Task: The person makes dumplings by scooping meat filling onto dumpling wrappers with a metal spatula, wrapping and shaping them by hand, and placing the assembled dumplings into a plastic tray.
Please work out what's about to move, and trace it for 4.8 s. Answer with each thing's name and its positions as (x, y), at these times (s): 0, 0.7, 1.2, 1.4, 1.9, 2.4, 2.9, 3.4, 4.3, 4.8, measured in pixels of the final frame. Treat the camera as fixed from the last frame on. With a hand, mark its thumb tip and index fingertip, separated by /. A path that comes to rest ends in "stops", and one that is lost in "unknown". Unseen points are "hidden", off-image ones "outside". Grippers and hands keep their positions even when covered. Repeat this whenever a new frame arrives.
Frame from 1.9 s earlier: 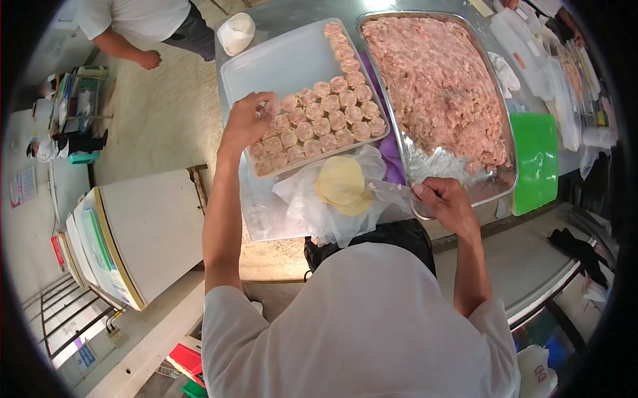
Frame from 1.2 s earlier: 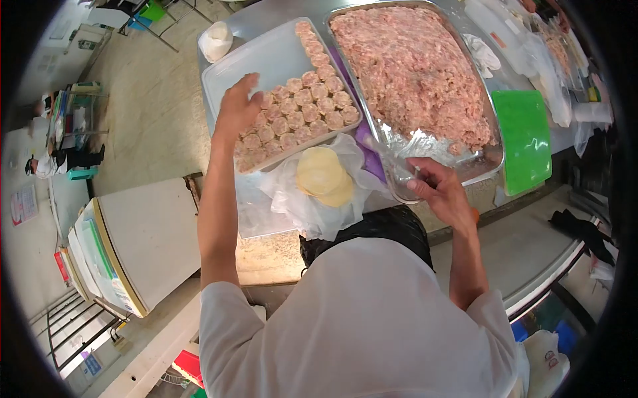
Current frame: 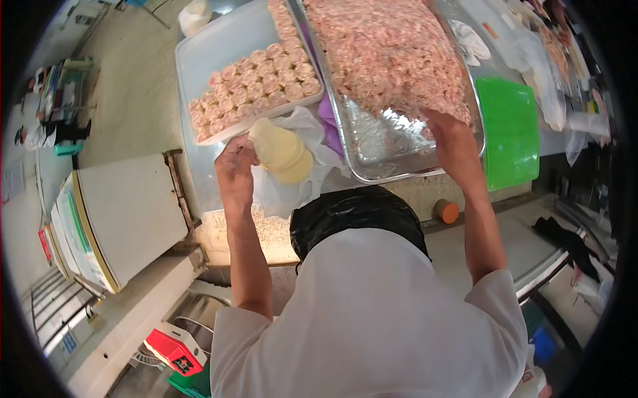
metal spatula: (411, 111) (401, 121) (406, 117) (403, 123) (392, 156) (380, 155) (359, 155) (402, 175) (402, 165) (414, 155)
round yellow wrapper / meat dumpling: (269, 142) (266, 161) (292, 170) (298, 170) (300, 167) (327, 134) (322, 134) (355, 182) (363, 168) (365, 157)
left hand: (251, 143)/(256, 135) (253, 160)/(242, 141) (286, 167)/(286, 147) (291, 167)/(292, 145) (286, 165)/(288, 144) (315, 126)/(332, 113) (290, 124)/(312, 124) (371, 208)/(367, 179) (388, 182)/(380, 169) (393, 180)/(382, 147)
right hand: (432, 126)/(422, 108) (422, 140)/(409, 127) (432, 135)/(417, 118) (425, 142)/(413, 134) (408, 164)/(408, 167) (407, 178)/(400, 158) (392, 176)/(382, 157) (431, 167)/(432, 160) (428, 166)/(431, 168) (440, 158)/(447, 166)

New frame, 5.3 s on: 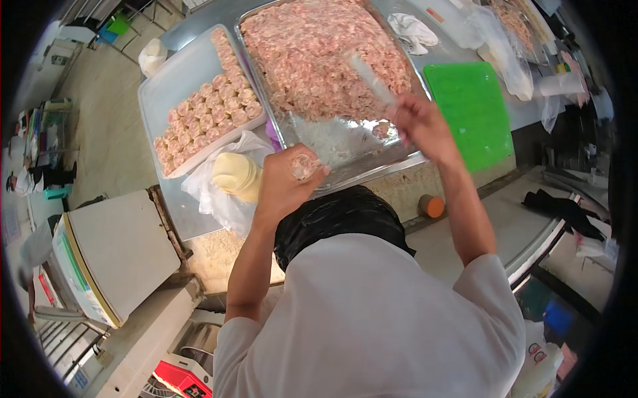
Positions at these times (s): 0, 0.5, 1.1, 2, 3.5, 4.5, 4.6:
metal spatula: (376, 83) (413, 78) (322, 176) (329, 172) (310, 178) (287, 176) (278, 182)
round yellow wrapper / meat dumpling: (304, 166) (293, 158) (296, 186) (291, 183) (285, 190) (155, 136) (152, 126)
left hand: (325, 169)/(314, 165) (330, 172)/(306, 140) (326, 191)/(312, 187) (323, 187)/(309, 181) (311, 193)/(299, 187) (157, 149)/(159, 132) (153, 136)/(156, 121)
right hand: (389, 111)/(385, 114) (437, 90)/(435, 89) (349, 163)/(364, 160) (355, 156)/(370, 158) (331, 166)/(348, 167) (297, 168)/(317, 179) (289, 172)/(307, 184)

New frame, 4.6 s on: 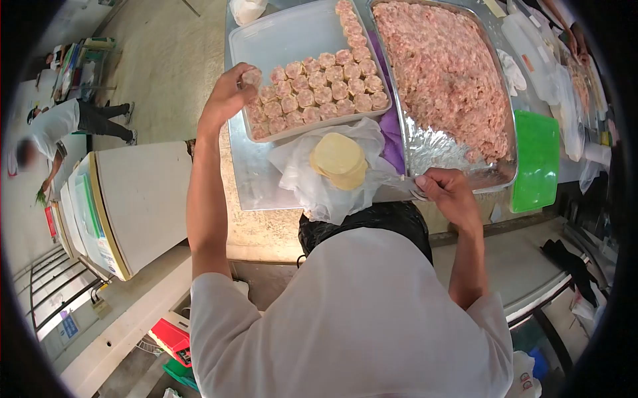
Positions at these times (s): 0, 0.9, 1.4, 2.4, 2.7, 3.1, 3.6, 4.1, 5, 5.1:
metal spatula: (401, 183) (402, 184) (434, 173) (450, 139) (446, 132) (438, 131) (442, 151) (439, 166) (430, 164) (414, 157)
round yellow wrapper / meat dumpling: (250, 79) (261, 78) (281, 76) stops
round yellow wrapper / meat dumpling: (336, 153) (336, 153) (336, 153) (312, 159) (327, 152) (321, 166) (344, 161) (397, 133) (379, 141) (385, 137)
left hand: (253, 90)/(257, 74) (255, 78)/(257, 68) (302, 100)/(299, 90) (306, 150)/(312, 137) (343, 163)/(341, 149) (316, 159)/(316, 143) (333, 148)/(346, 136) (380, 116)/(400, 113) (351, 129)/(373, 117) (361, 123)/(381, 117)
right hand: (418, 178)/(426, 192) (421, 184)/(425, 199) (446, 194)/(446, 178) (462, 162)/(450, 140) (463, 160)/(451, 137) (450, 152)/(441, 134) (452, 163)/(444, 162) (452, 192)/(452, 171) (449, 181)/(441, 166) (440, 183)/(434, 164)

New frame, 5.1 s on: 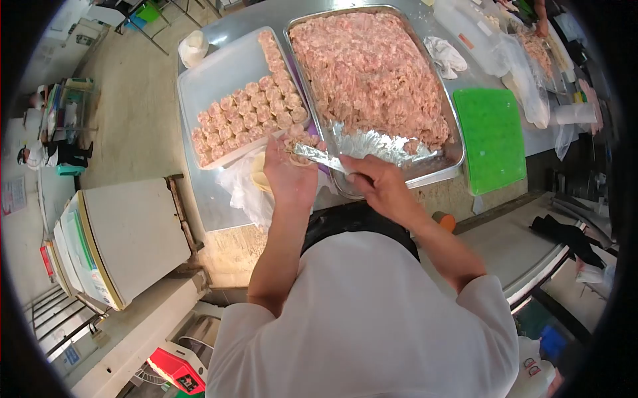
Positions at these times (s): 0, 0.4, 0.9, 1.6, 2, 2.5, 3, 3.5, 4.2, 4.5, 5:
metal spatula: (324, 158) (322, 161) (339, 188) (345, 167) (318, 185) (317, 189) (326, 179) (301, 192) (339, 187) (340, 200) (337, 206)
round yellow wrapper / meat dumpling: (299, 146) (297, 145) (307, 194) (287, 179) (284, 190) (284, 193) (280, 191) (273, 200) (231, 178) (195, 156) (191, 119)
left hand: (269, 138)/(288, 129) (272, 134)/(285, 131) (323, 223)/(322, 194) (313, 200)/(301, 170) (309, 203)/(300, 195) (305, 201)/(300, 195) (303, 208)/(293, 186) (298, 208)/(286, 201) (233, 196)/(238, 161) (200, 169)/(196, 146) (192, 127)/(194, 113)
right hand: (356, 177)/(346, 161) (349, 178)/(338, 161) (365, 181)/(369, 175) (369, 169)/(382, 178) (340, 182)/(355, 186) (342, 183)/(357, 187) (349, 173)/(369, 183) (324, 185)/(341, 185) (355, 187)/(370, 201) (355, 200)/(365, 212) (353, 208)/(363, 219)

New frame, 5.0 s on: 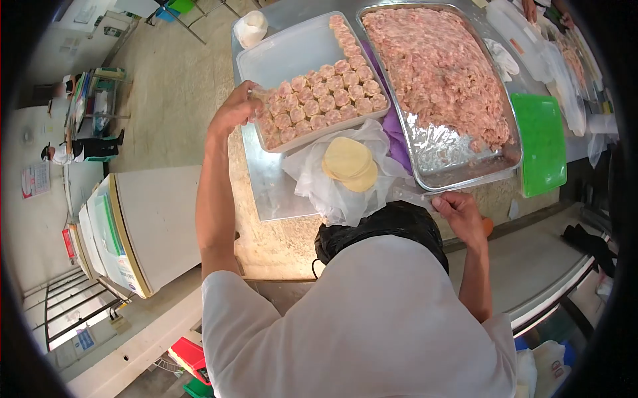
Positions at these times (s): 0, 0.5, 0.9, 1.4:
metal spatula: (417, 198) (415, 200) (416, 202) (431, 185)
left hand: (259, 106)/(259, 91) (248, 104)/(260, 87) (252, 93)/(260, 82) (313, 107)/(316, 102)
right hand: (434, 200)/(440, 213) (432, 201)/(438, 214) (433, 203)/(437, 216) (442, 210)/(443, 196)

